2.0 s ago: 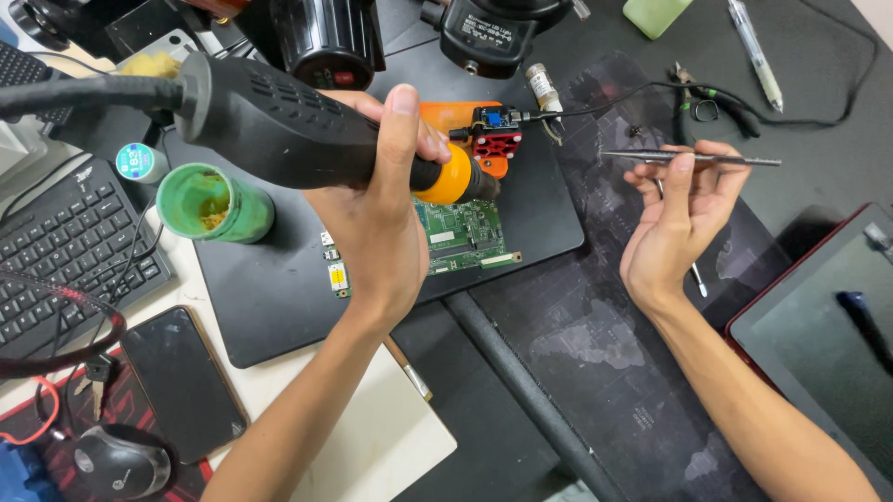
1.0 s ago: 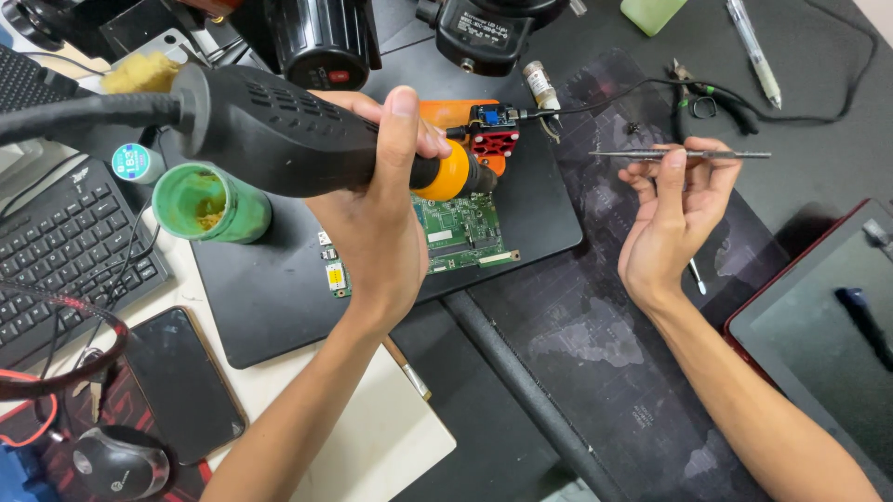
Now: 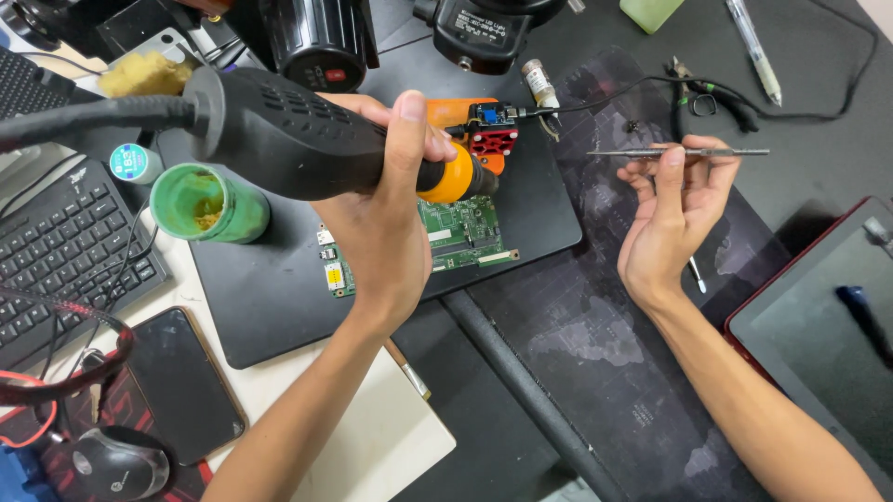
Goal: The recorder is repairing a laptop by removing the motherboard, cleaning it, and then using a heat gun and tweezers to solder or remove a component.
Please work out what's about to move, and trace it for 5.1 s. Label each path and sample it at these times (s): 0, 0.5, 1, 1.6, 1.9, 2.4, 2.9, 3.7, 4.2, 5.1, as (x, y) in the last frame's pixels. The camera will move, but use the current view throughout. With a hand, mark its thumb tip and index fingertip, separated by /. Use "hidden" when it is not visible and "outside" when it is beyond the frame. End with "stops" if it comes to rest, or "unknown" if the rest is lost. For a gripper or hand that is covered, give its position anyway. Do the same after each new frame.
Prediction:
black and orange heat gun: (329, 148) (312, 138) (322, 139) (326, 141) (325, 141) (312, 136) stops
metal tweezers: (679, 152) (682, 154) (682, 153) (681, 152) (681, 154) (683, 155) (685, 157) (540, 132) (593, 160) (640, 151)
small red and blue electronic module with cable: (490, 128) (490, 128) (490, 128) (490, 128) (490, 128) (490, 128) (490, 128) (484, 134) (528, 151) (520, 165)
left hand: (413, 106)/(390, 123) (399, 100)/(384, 124) (406, 103)/(391, 122) (408, 104)/(392, 123) (408, 103)/(391, 122) (398, 98)/(387, 124) (397, 100)/(383, 124) stops
right hand: (675, 152)/(688, 149) (677, 152)/(690, 150) (678, 153)/(690, 149) (677, 154)/(689, 150) (679, 155)/(692, 151) (679, 154)/(693, 150) (683, 157)/(694, 152) (509, 148)/(509, 89) (548, 170)/(564, 130) (638, 178)/(641, 151)

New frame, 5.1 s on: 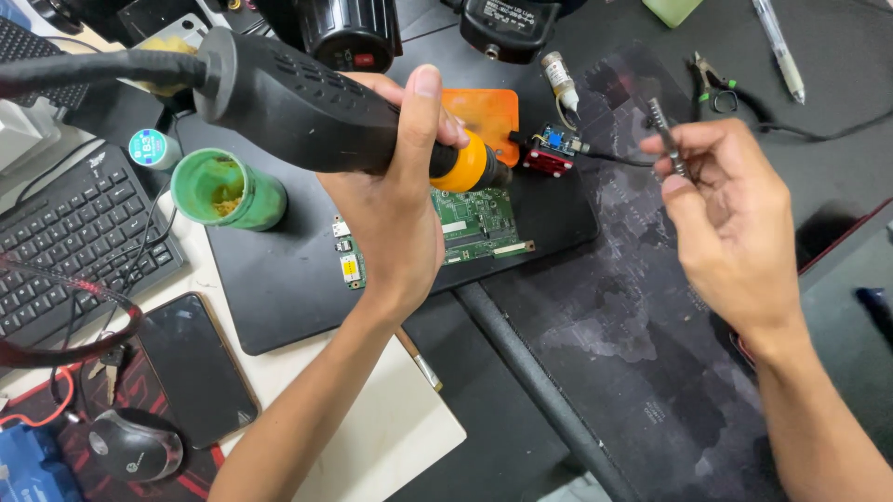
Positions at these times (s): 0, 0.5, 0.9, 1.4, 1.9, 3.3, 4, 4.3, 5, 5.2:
metal tweezers: (670, 144) (661, 236) (659, 235) (584, 137) (552, 95) (547, 99) (539, 105) (538, 99) (589, 141) (590, 119)
small red and blue electronic module with cable: (550, 151) (550, 151) (550, 151) (550, 151) (558, 161) (553, 161) (552, 162) (552, 161) (562, 149) (557, 129)
right hand: (666, 171)/(670, 144) (638, 228)/(670, 234) (654, 226)/(656, 214) (552, 144)/(551, 130) (524, 141)/(543, 107) (525, 143)/(532, 119) (520, 148)/(529, 123) (520, 150)/(531, 120) (565, 169)/(562, 111) (560, 150)/(558, 91)

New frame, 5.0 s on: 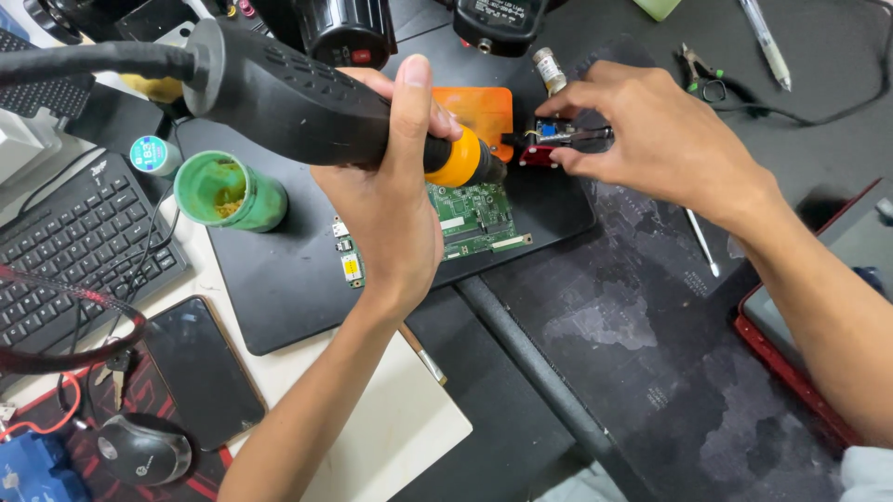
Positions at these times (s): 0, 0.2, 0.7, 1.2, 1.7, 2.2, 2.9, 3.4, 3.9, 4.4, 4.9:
metal tweezers: (575, 137) (574, 115) (555, 113) (589, 99) (672, 102) (664, 143) (612, 158) stops
small red and blue electronic module with cable: (546, 142) (540, 122) (508, 123) stops
left hand: (417, 77)/(407, 108) (418, 75)/(406, 107) (422, 75)/(410, 107) (420, 78)/(407, 108) (416, 80)/(407, 111) (423, 88)/(408, 112) (413, 86)/(398, 110) (415, 90)/(400, 112) (413, 87)/(396, 111) (403, 83)/(389, 108) (414, 86)/(399, 113)
right hand: (553, 165)/(548, 110) (548, 146)/(542, 90) (519, 139)/(516, 88) (541, 123)/(541, 69) (656, 123)/(655, 98) (637, 146)/(663, 128) (595, 163)/(621, 149) stops

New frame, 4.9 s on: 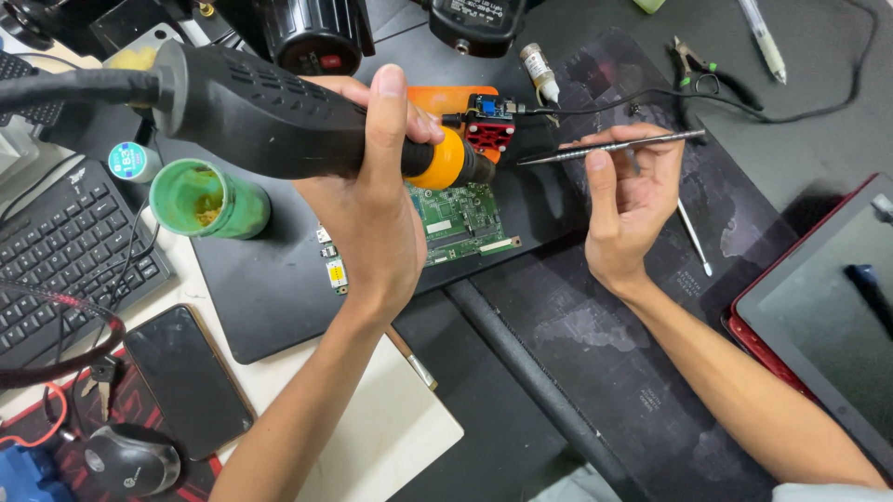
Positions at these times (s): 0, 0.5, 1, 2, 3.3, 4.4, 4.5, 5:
black and orange heat gun: (306, 127) (303, 126) (305, 120) (296, 124) (292, 127) (263, 138) (264, 136) (190, 123)
metal tweezers: (611, 146) (612, 146) (615, 147) (569, 149) (566, 150) (569, 153) (574, 153) (527, 159)
left hand: (394, 84)/(380, 112) (389, 82)/(375, 109) (386, 83)/(381, 112) (382, 83)/(378, 116) (376, 87)/(370, 116) (338, 87)/(334, 116) (337, 86)/(336, 118) (264, 59)/(278, 98)
right hand: (594, 154)/(620, 139) (595, 153)/(619, 139) (596, 154)/(624, 138) (558, 160)/(568, 137) (554, 161)/(565, 141) (569, 157)/(578, 141) (568, 158)/(579, 141) (528, 167)/(544, 147)

